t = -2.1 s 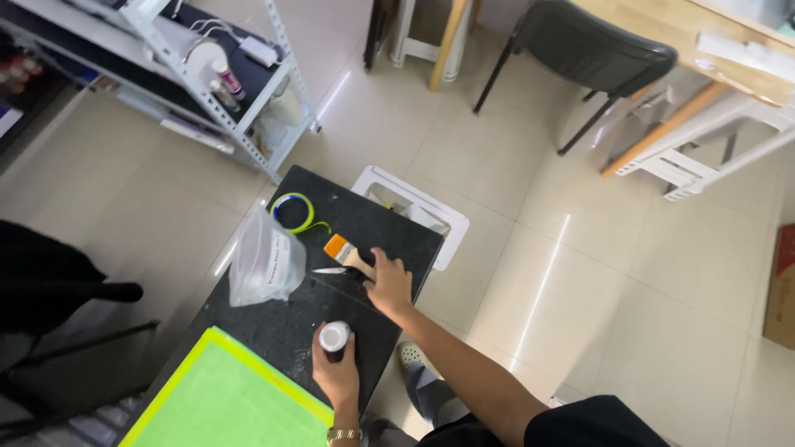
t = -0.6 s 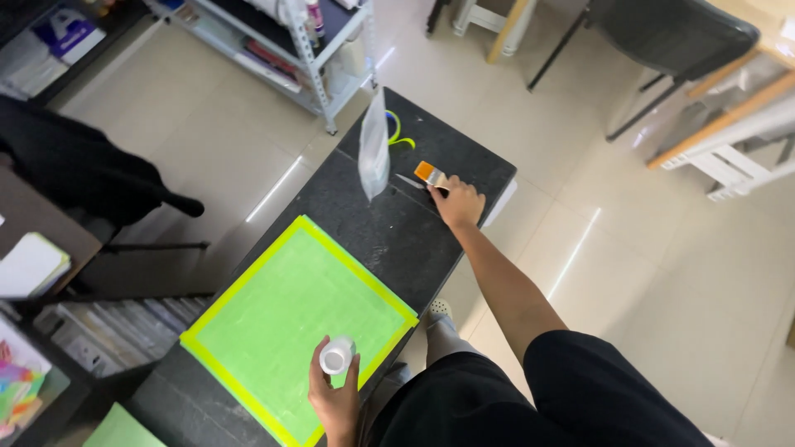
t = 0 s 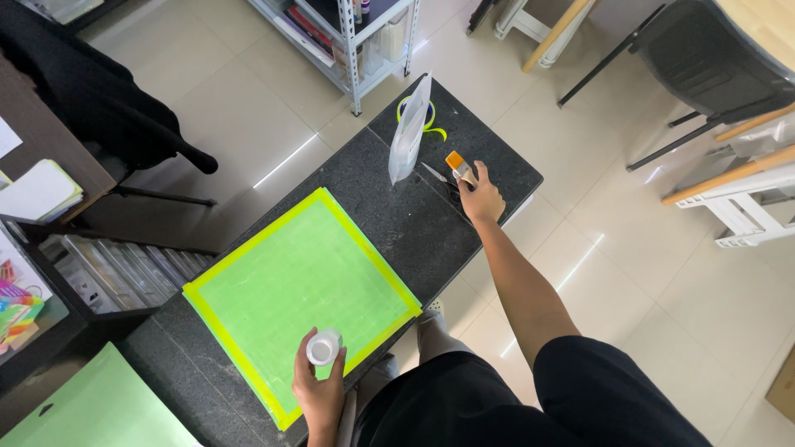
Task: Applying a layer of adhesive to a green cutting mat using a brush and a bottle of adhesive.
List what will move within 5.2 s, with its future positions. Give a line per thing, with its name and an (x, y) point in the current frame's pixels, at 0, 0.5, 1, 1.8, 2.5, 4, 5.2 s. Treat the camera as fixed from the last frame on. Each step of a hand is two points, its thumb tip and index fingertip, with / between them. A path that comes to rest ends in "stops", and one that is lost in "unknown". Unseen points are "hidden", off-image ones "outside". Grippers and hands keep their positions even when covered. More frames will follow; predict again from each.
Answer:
flat brush with orange bristles and wooden handle: (466, 174) (460, 167) (473, 161) (477, 157) (481, 176) (380, 289) (377, 293)
small white adhesive bottle: (323, 349) (332, 345) (342, 337) (343, 346) (321, 355) (235, 307) (247, 298)
round white bottle cap: hidden (454, 171) (458, 167) (465, 158) stops
left hand: (343, 353)/(315, 333) (352, 349)/(322, 331) (362, 343)/(332, 327) (362, 349)/(331, 333) (343, 353)/(311, 341) (245, 301)/(246, 283) (253, 292)/(260, 275)
right hand: (459, 178)/(477, 161) (454, 175)/(469, 161) (470, 170)/(475, 161) (470, 159)/(475, 184) (471, 189)/(476, 197) (396, 303)/(392, 286) (396, 306)/(388, 290)

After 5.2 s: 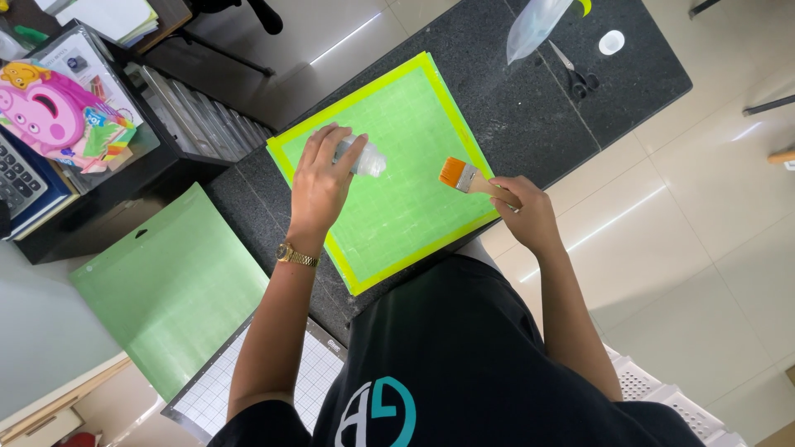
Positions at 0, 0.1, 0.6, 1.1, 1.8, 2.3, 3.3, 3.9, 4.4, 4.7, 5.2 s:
flat brush with orange bristles and wooden handle: (478, 184) (478, 184) (477, 184) (477, 184) (474, 189) (442, 190) (547, 200) (412, 159) (452, 133) (358, 149) (427, 100)
small white adhesive bottle: (360, 155) (360, 156) (364, 159) (366, 160) (355, 186) (390, 200) (551, 110) stops
left hand: (350, 157)/(364, 138) (351, 156)/(363, 138) (353, 157)/(367, 140) (353, 159)/(368, 140) (360, 210)/(350, 174) (405, 224)/(388, 186) (539, 136)/(545, 84) (313, 222)/(304, 200) stops
right hand: (494, 202)/(490, 183) (494, 202)/(491, 184) (494, 201)/(490, 182) (494, 201)/(491, 182) (492, 207)/(488, 188) (455, 204)/(450, 186) (570, 206)/(556, 191) (435, 149)/(410, 153) (479, 129)/(455, 126) (379, 143)/(356, 143) (454, 92)/(430, 92)

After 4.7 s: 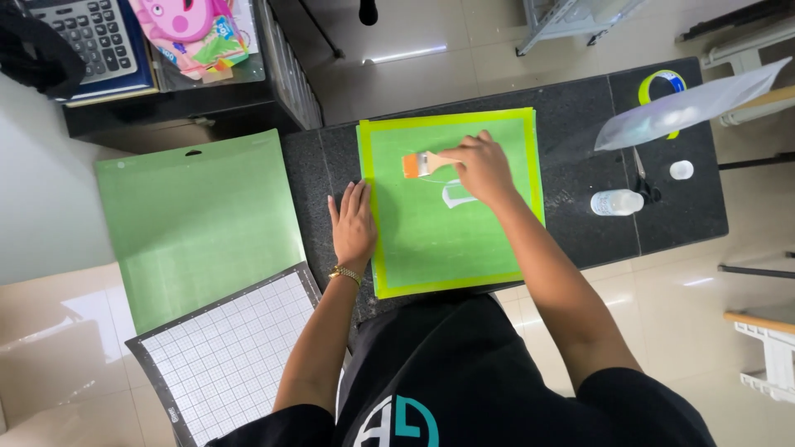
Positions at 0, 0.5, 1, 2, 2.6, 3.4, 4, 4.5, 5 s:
flat brush with orange bristles and wooden handle: (437, 161) (516, 145) (454, 154) (535, 153) (510, 244) (542, 225) (520, 220) (487, 228) (450, 248)
left hand: (364, 209)/(368, 185) (366, 211)/(369, 185) (364, 212)/(368, 185) (364, 211)/(367, 185) (364, 211)/(367, 181) (371, 216)/(370, 187) (402, 279)/(382, 230) (401, 278)/(381, 229) (404, 291)/(381, 229)
right hand: (459, 164)/(439, 155) (544, 150)/(523, 140) (475, 148)/(456, 150) (548, 162)/(542, 153) (512, 264)/(513, 256) (555, 235)/(556, 232) (518, 218)/(520, 224) (484, 230)/(482, 225) (436, 263)/(434, 261)

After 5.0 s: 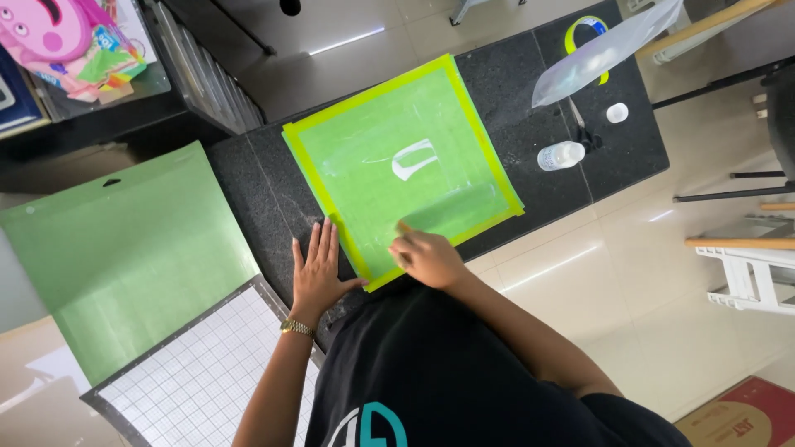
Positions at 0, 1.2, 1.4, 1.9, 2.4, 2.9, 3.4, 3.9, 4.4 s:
flat brush with orange bristles and wooden handle: (407, 233) (339, 125) (337, 109) (406, 94) (446, 78) (384, 187) (414, 171) (455, 101) (414, 241)
right hand: (396, 251)/(395, 250) (332, 121)/(352, 129) (326, 100)/(351, 119) (406, 87)/(406, 93) (436, 72)/(445, 82) (378, 194)/(381, 192) (413, 183)/(416, 187) (444, 101)/(447, 104) (416, 252)/(422, 251)

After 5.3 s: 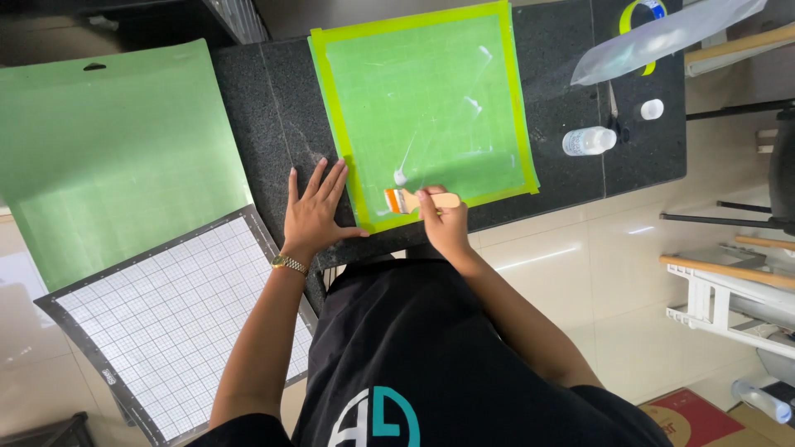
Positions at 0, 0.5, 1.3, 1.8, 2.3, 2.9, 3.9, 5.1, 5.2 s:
flat brush with orange bristles and wooden handle: (420, 200) (405, 208) (440, 204) (558, 171) (399, 210) (389, 193) (452, 35) (531, 129) (524, 70)
right hand: (421, 193)/(415, 198) (407, 199)/(404, 210) (438, 195)/(438, 204) (557, 160)/(556, 172) (388, 213)/(395, 216) (388, 193)/(386, 191) (458, 26)/(455, 36) (504, 136)/(504, 129) (513, 83)/(513, 75)

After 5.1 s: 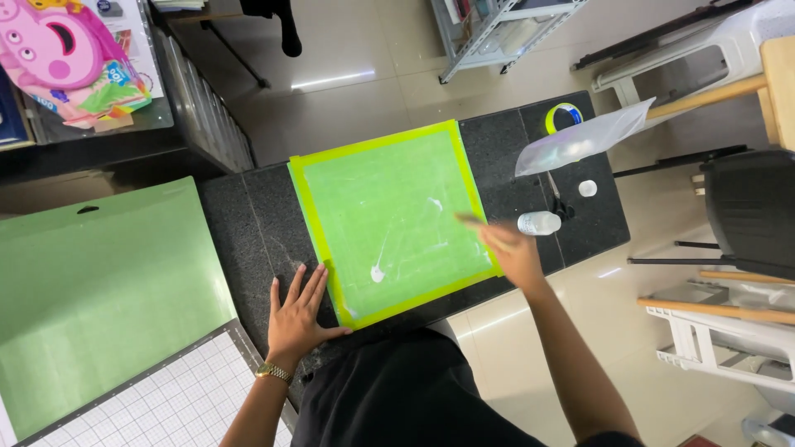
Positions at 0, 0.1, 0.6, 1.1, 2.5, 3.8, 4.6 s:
flat brush with orange bristles and wooden handle: (484, 227) (470, 180) (483, 226) (518, 264) (373, 299) (449, 295) (492, 248)
small white adhesive bottle: (538, 223) (538, 223) (538, 223) (538, 223) (538, 223) (538, 223) (446, 210)
left hand: (351, 333)/(327, 270) (351, 333)/(326, 269) (352, 332)/(327, 272) (352, 330)/(328, 269) (352, 333)/(328, 269) (442, 231)/(447, 207) (454, 228)/(443, 192)
right hand: (462, 235)/(462, 229) (463, 190)/(462, 184) (481, 241)/(473, 230) (511, 263)/(509, 259) (367, 295)/(382, 307) (447, 306)/(446, 302) (495, 255)/(499, 251)

